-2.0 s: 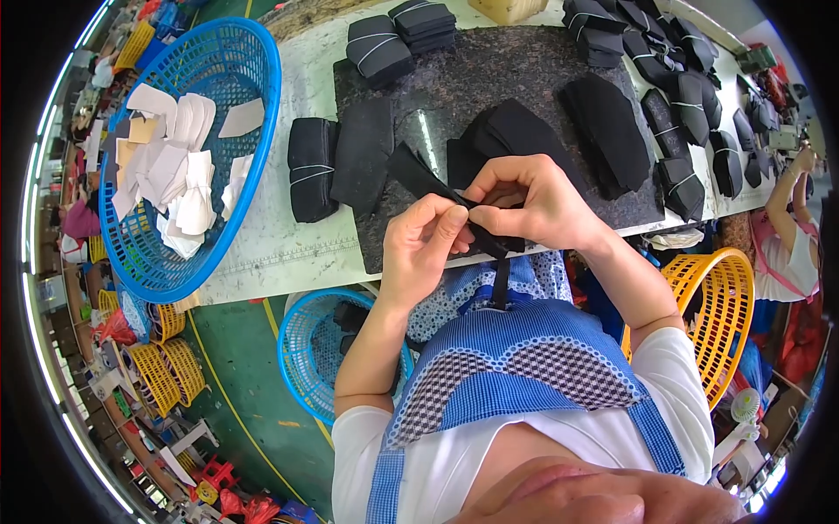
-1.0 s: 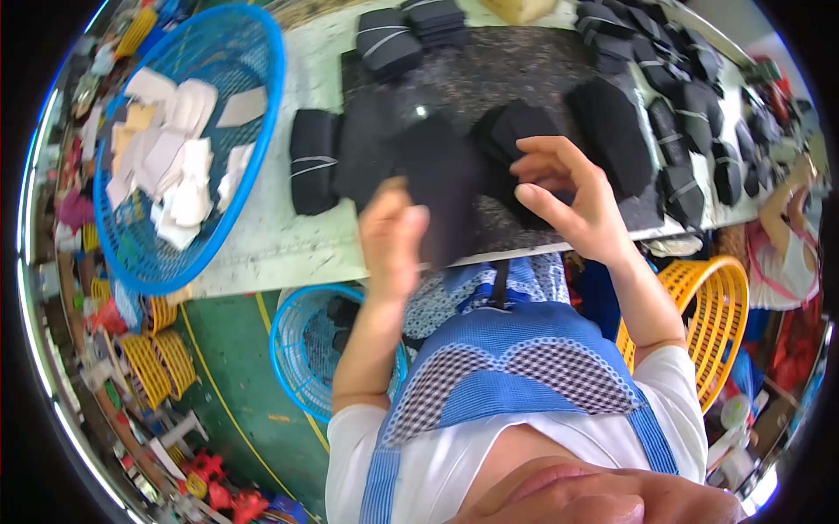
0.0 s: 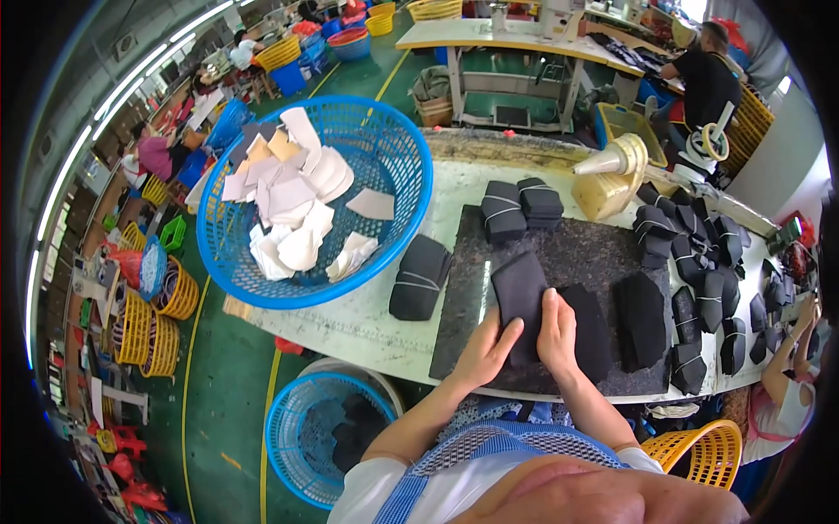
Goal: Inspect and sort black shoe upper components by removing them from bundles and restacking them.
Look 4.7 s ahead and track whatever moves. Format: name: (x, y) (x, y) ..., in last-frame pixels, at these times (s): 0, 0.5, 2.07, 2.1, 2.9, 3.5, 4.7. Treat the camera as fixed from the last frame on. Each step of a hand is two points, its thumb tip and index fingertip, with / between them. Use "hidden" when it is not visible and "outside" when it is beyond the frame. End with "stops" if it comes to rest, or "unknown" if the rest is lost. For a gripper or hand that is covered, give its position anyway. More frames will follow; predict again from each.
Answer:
stack of black shoe upper pieces: (520, 301) (531, 293) (546, 301) (558, 305) (552, 288) (551, 283) (551, 296)
left hand: (522, 323)/(512, 300) (533, 308)/(525, 292) (543, 313)/(542, 302) (553, 319)/(550, 310) (558, 315)/(545, 321) (555, 312)/(536, 320) (553, 318)/(531, 332)
right hand: (546, 292)/(528, 297) (539, 323)/(538, 319) (666, 336)/(670, 332) (654, 337)/(660, 331) (571, 325)/(575, 318) stops

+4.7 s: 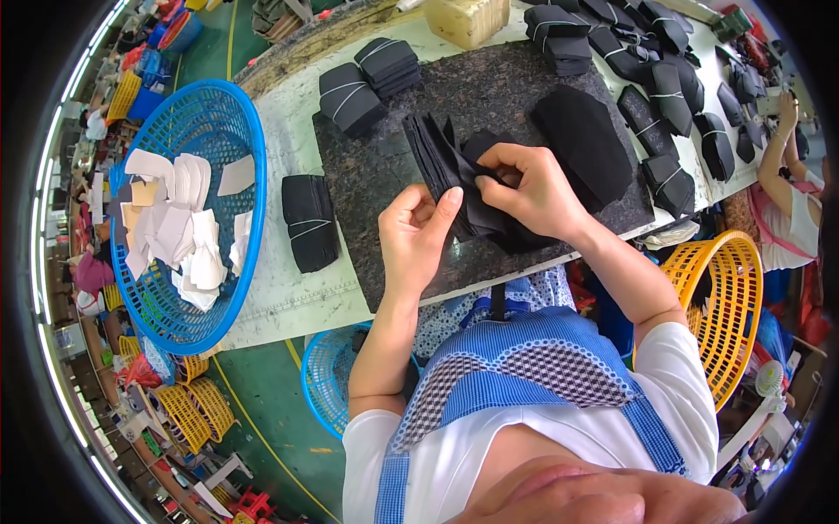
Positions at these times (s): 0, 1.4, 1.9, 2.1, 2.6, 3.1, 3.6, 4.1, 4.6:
stack of black shoe upper pieces: (442, 168) (455, 184) (441, 185) (440, 172) (399, 194) (434, 183) (418, 191) (460, 164) (421, 166)
left hand: (457, 194)/(439, 222) (469, 204)/(463, 214) (448, 209)/(430, 233) (463, 206)/(446, 227) (393, 209)/(383, 235) (449, 217)/(443, 219) (407, 213)/(396, 229) (474, 204)/(466, 207) (431, 204)/(422, 221)
right hand: (487, 187)/(487, 174) (499, 204)/(498, 198) (508, 178)/(506, 176) (485, 198)/(488, 187) (588, 113)/(584, 107) (476, 196)/(476, 187) (554, 153)/(549, 152) (500, 205)/(501, 193) (478, 188)/(479, 174)

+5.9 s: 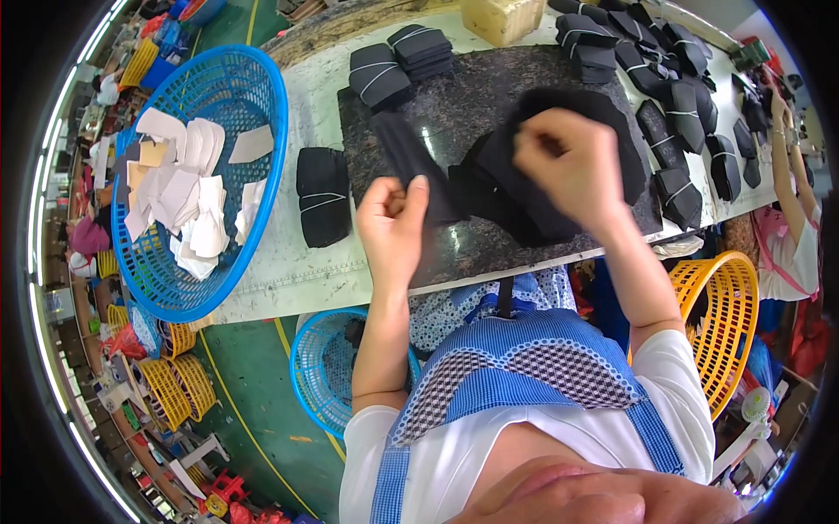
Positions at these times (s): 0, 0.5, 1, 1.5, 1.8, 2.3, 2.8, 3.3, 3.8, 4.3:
stack of black shoe upper pieces: (413, 168) (446, 163) (403, 178) (490, 142) (464, 162) (473, 173) (443, 161) (407, 179) (425, 161) (447, 186)
left hand: (422, 182)/(413, 201) (461, 189)/(451, 202) (388, 185)/(380, 202) (498, 183)/(496, 182) (459, 179)/(465, 184) (466, 194)/(467, 199) (457, 194)/(456, 197) (405, 196)/(405, 204) (440, 195)/(437, 187) (417, 196)/(412, 186)
right hand: (529, 143)/(532, 136) (489, 185)/(491, 181) (597, 133)/(590, 132) (526, 191)/(529, 181) (628, 149)/(623, 145) (520, 177)/(519, 173) (478, 197)/(481, 185) (534, 140)/(534, 134) (459, 201)/(465, 177) (503, 164)/(500, 162)

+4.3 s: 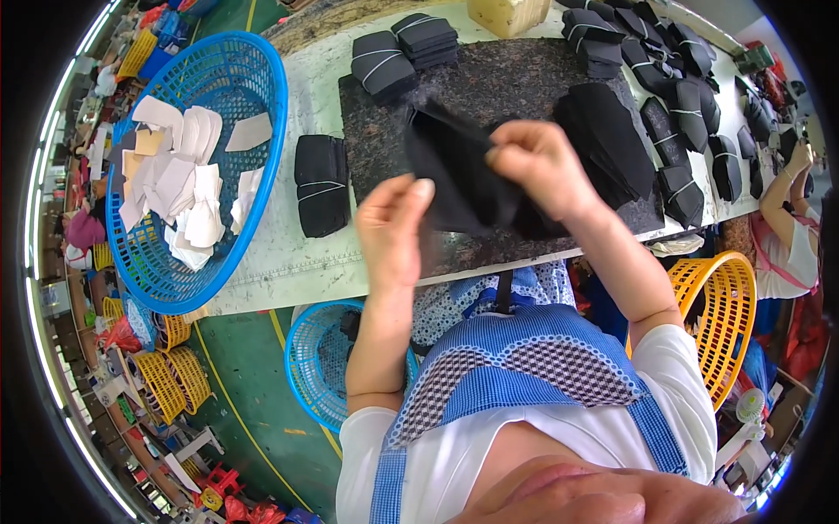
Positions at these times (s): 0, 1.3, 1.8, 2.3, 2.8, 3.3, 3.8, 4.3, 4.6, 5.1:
stack of black shoe upper pieces: (446, 177) (438, 208) (355, 229) (414, 192) (377, 219) (414, 201) (380, 207) (417, 224) (426, 202) (378, 250)
left hand: (416, 187)/(410, 177) (454, 228)/(451, 249) (336, 239)/(346, 227) (437, 218)/(435, 239) (346, 217)/(356, 243) (431, 220)/(435, 241) (355, 222)/(366, 222) (427, 221)/(430, 245) (457, 227)/(460, 242) (363, 235)/(369, 254)
right hand: (504, 155)/(500, 154) (475, 215)/(479, 220) (563, 122)/(554, 121) (456, 223)/(455, 208) (556, 115)/(547, 113) (458, 227)/(454, 212) (589, 122)/(580, 114) (511, 211)/(512, 197) (475, 223)/(477, 220) (547, 119)/(542, 118)

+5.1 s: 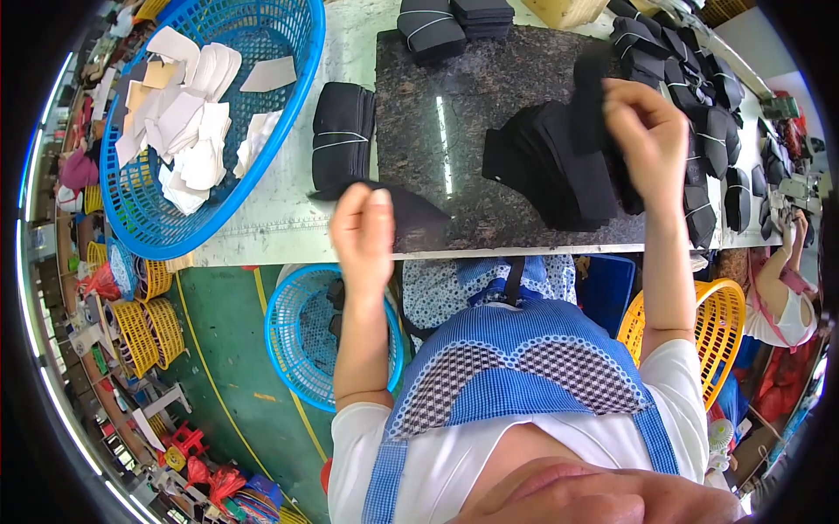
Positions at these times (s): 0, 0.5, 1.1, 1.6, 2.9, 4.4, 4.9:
stack of black shoe upper pieces: (400, 214) (440, 168) (429, 189) (440, 167) (358, 197) hidden hidden
bundle of black shoe upper pieces: (342, 138) (342, 138) (342, 138) (342, 138) (342, 138) (329, 133) (362, 158)
white rubber band: (341, 139) (341, 139) (341, 139) (341, 139) (341, 139) (330, 142) (376, 169)
left hand: (386, 194)/(388, 216) (466, 199)/(465, 214) (425, 194)/(424, 219) (477, 199)/(476, 213) (318, 222)/(345, 190) (348, 156)/(317, 135) (357, 172)/(375, 140)
right hand: (601, 113)/(596, 110) (491, 207)/(491, 203) (540, 142)/(537, 131) (499, 204)/(498, 198) (712, 144)/(708, 138) (504, 160)/(492, 132) (410, 167)/(404, 158)

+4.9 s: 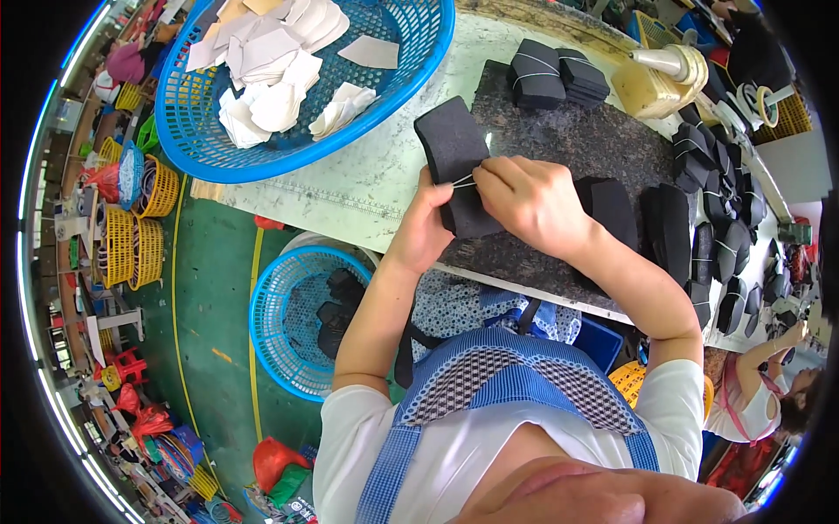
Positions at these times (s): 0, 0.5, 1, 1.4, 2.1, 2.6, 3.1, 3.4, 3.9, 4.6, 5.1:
bundle of black shoe upper pieces: (459, 166) (476, 185) (484, 186) (480, 169) (481, 160) (493, 167) (538, 150) (555, 172) (538, 187) (591, 167) (636, 193)
white rubber band: (463, 181) (482, 191) (499, 193) (491, 189) (667, 178) (664, 152) stops
left hand: (444, 176)/(463, 154) (475, 163)/(481, 161) (474, 156)/(493, 153) (460, 150)/(479, 146) (453, 142)/(471, 135) (479, 163)/(460, 129) (518, 171)/(490, 130) (549, 180)/(551, 155) (514, 111)/(544, 131) (580, 192)/(578, 172) (614, 226)/(609, 209)
right hand: (494, 191)/(494, 181) (502, 188)/(505, 182) (538, 186)/(553, 186) (541, 203)/(556, 200) (676, 160)/(679, 156) (516, 186)/(511, 166) (564, 169)/(559, 159) (586, 156)/(550, 167) (561, 188)/(529, 186) (613, 193)/(622, 178) (624, 231)/(628, 228)

